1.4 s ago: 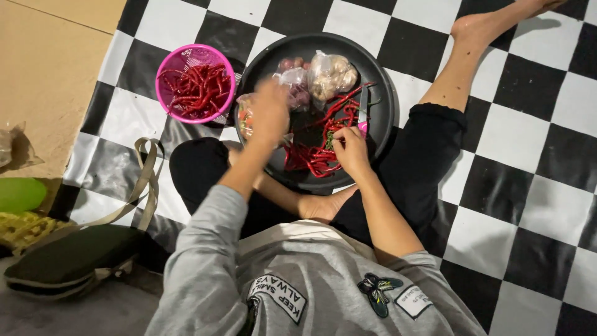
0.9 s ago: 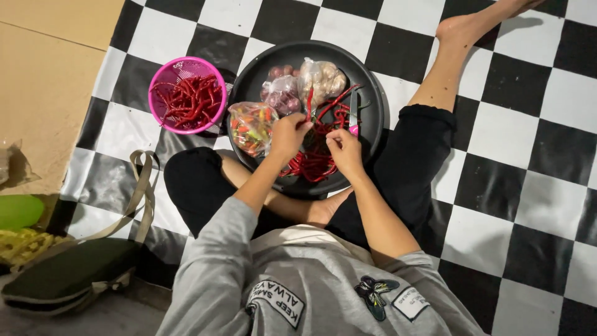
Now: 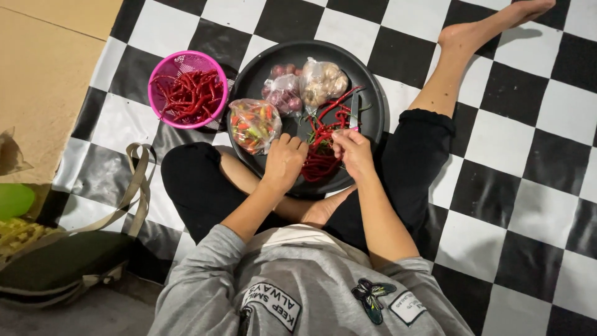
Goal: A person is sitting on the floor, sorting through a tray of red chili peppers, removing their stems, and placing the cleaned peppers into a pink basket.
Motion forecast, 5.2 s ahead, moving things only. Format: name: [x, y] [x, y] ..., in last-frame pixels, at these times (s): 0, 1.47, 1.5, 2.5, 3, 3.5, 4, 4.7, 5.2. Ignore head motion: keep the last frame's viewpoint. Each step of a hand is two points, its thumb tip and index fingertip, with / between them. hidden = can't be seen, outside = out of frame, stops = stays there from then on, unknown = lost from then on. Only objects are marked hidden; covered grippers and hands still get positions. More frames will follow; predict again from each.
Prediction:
red chili pepper: hidden hidden hidden [305, 130] [195, 95] hidden hidden hidden hidden
left hand: [303, 146]/[302, 151] [322, 140]/[316, 133] [322, 138]/[317, 132] [302, 115]/[301, 113] [212, 78]/[213, 78] [321, 130]/[323, 129] [310, 142]/[307, 134] [309, 144]/[302, 140] [302, 138]/[301, 142]
right hand: [334, 135]/[336, 135] [343, 142]/[343, 131] [342, 143]/[342, 131] [322, 142]/[319, 141] [320, 154]/[318, 149] [329, 147]/[328, 142] [340, 139]/[338, 134] [331, 138]/[333, 134] [329, 139]/[329, 138]

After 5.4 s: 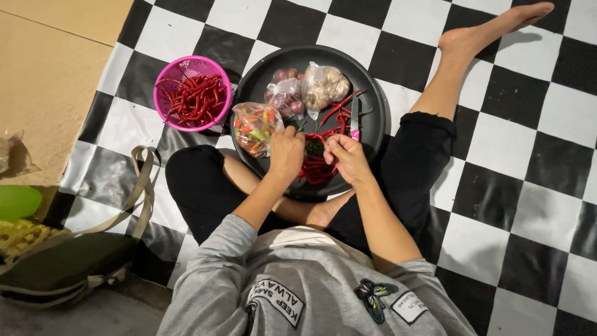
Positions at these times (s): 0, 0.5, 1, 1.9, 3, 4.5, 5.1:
long curved red chili pepper: [314, 136] [294, 124] [299, 128] [191, 91] hidden hidden hidden
long slender red chili pepper: [338, 106] [338, 106] [338, 106] [338, 106] [337, 111] [196, 87] hidden
left hand: [300, 139]/[299, 142] [299, 127]/[300, 130] [305, 131]/[308, 134] [170, 82]/[171, 83] [324, 128]/[322, 124] [214, 95]/[209, 95] [186, 88]/[189, 89]

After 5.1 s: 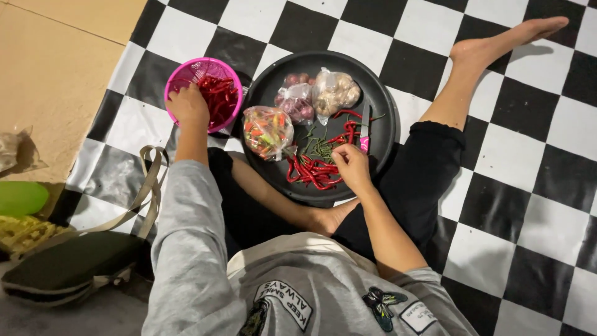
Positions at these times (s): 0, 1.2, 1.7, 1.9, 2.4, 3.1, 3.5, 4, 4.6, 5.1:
knife with pink handle: [365, 131] [347, 134] [333, 141] [331, 141] [327, 141] [351, 132] stops
pair of long red chili peppers: hidden hidden hidden hidden [323, 160] [319, 157] [321, 160] [320, 160] [323, 149] [334, 153]
left hand: [194, 93]/[197, 93] [315, 139]/[311, 136] [320, 141]/[315, 138] [312, 137]/[307, 136] [316, 148]/[313, 143] [303, 140]/[299, 136] [311, 143]/[306, 139] [306, 142]/[304, 138] [311, 146]/[321, 131] [328, 149]/[336, 130]
right hand: [333, 155]/[333, 153] [338, 156]/[336, 152] [338, 157]/[335, 153] [342, 154]/[351, 144] [328, 158]/[334, 144] [343, 141]/[355, 130] [342, 141]/[341, 136] [351, 139]/[349, 144] [326, 149]/[331, 137] [335, 145]/[333, 148]

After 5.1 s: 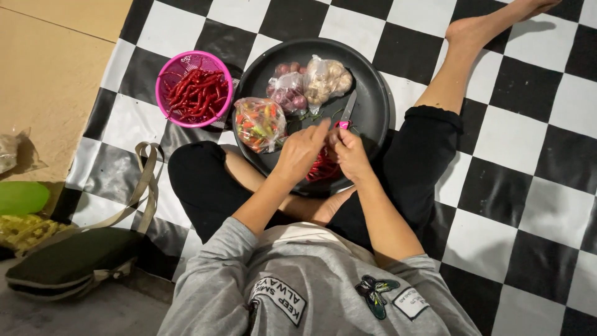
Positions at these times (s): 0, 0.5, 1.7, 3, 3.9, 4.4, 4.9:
pair of long red chili peppers: [328, 142] [315, 127] [196, 87] hidden hidden hidden hidden
left hand: [321, 138]/[328, 118] [302, 119]/[296, 113] [208, 104]/[190, 86] [308, 141]/[309, 140] [202, 63]/[199, 67] [299, 111]/[298, 111] [320, 130]/[317, 126]
right hand: [330, 134]/[328, 137] [330, 136]/[333, 127] [348, 128]/[342, 131] [337, 135]/[336, 140] [338, 131]/[340, 134] [346, 131]/[351, 127] [347, 130]/[347, 126]

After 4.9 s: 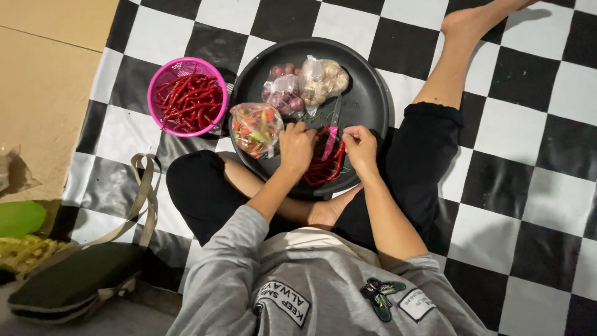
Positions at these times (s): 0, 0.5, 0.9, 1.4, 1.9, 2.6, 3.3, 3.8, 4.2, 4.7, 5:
thin red chili pepper: [340, 154] [331, 137] [318, 120] [297, 122] [248, 97] hidden hidden hidden hidden hidden hidden
red chili pepper: hidden hidden hidden hidden hidden hidden [323, 137] [311, 137] [195, 96] hidden hidden
left hand: [318, 138]/[315, 134] [320, 145]/[322, 144] [316, 133]/[318, 124] [314, 132]/[311, 125] [262, 112]/[258, 104] [310, 137]/[312, 136] [321, 142]/[322, 140] [311, 144]/[312, 139] [200, 104]/[197, 94] [299, 146]/[299, 136] [323, 152]/[326, 146]
right hand: [346, 136]/[345, 132] [341, 140]/[338, 138] [337, 138]/[333, 134] [327, 142]/[324, 143] [336, 137]/[333, 139] [326, 150]/[328, 144] [328, 142]/[328, 138] [332, 140]/[330, 144] [329, 149]/[337, 139] [348, 142]/[352, 123] [357, 131]/[361, 115]

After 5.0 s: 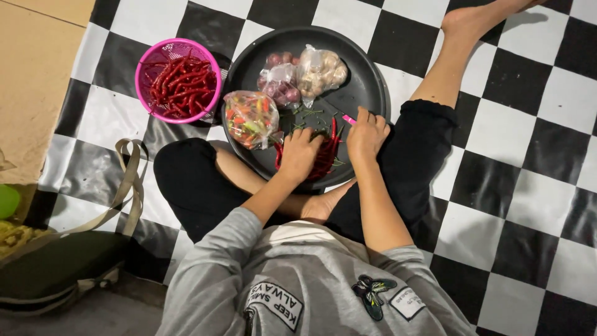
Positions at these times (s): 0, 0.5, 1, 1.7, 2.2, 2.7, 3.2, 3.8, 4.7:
long red chili pepper: [333, 131] [333, 134] [320, 125] [323, 135] [228, 61] hidden hidden hidden hidden
red chili pepper: hidden hidden hidden hidden hidden hidden hidden [318, 134] [186, 74]
left hand: [319, 145]/[322, 139] [335, 143]/[326, 136] [319, 139]/[312, 139] [309, 136]/[308, 139] [218, 71]/[215, 68] [271, 94]/[267, 96] [330, 138]/[330, 135] [310, 138]/[308, 135] [193, 77]/[183, 69]
right hand: [354, 125]/[359, 109] [343, 139]/[349, 134] [351, 122]/[355, 115] [338, 124]/[336, 130] [332, 130]/[333, 136] [338, 136]/[337, 137] [348, 134]/[354, 120] [330, 128]/[328, 128] [327, 151]/[335, 148]

